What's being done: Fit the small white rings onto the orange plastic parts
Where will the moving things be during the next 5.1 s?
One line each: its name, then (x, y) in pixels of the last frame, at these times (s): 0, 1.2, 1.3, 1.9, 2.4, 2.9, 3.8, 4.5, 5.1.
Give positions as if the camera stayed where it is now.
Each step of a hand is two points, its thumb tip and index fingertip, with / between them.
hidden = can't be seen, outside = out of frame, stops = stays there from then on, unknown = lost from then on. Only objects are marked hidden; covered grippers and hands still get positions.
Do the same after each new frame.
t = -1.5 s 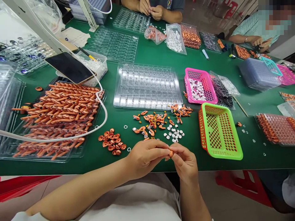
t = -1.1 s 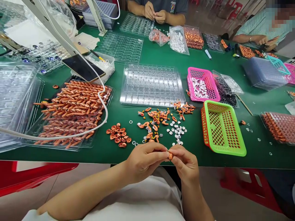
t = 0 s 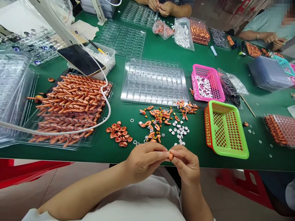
small orange plastic part: (171, 157) (169, 152) (169, 152) (168, 154) (168, 150) (169, 147) (168, 143) (171, 149) (170, 147)
left hand: (165, 158)/(173, 157) (163, 154)/(171, 153) (162, 154)/(171, 153) (160, 156)/(171, 154) (160, 152)/(168, 151) (165, 150)/(172, 148) (170, 149)/(167, 145) (170, 156)/(169, 152) (171, 151)/(168, 149)
right hand: (172, 159)/(172, 154) (169, 157)/(168, 150) (169, 157)/(168, 151) (169, 158)/(167, 154) (168, 155)/(166, 152) (171, 151)/(169, 148) (172, 152)/(170, 147) (172, 155)/(172, 151) (174, 154)/(172, 149)

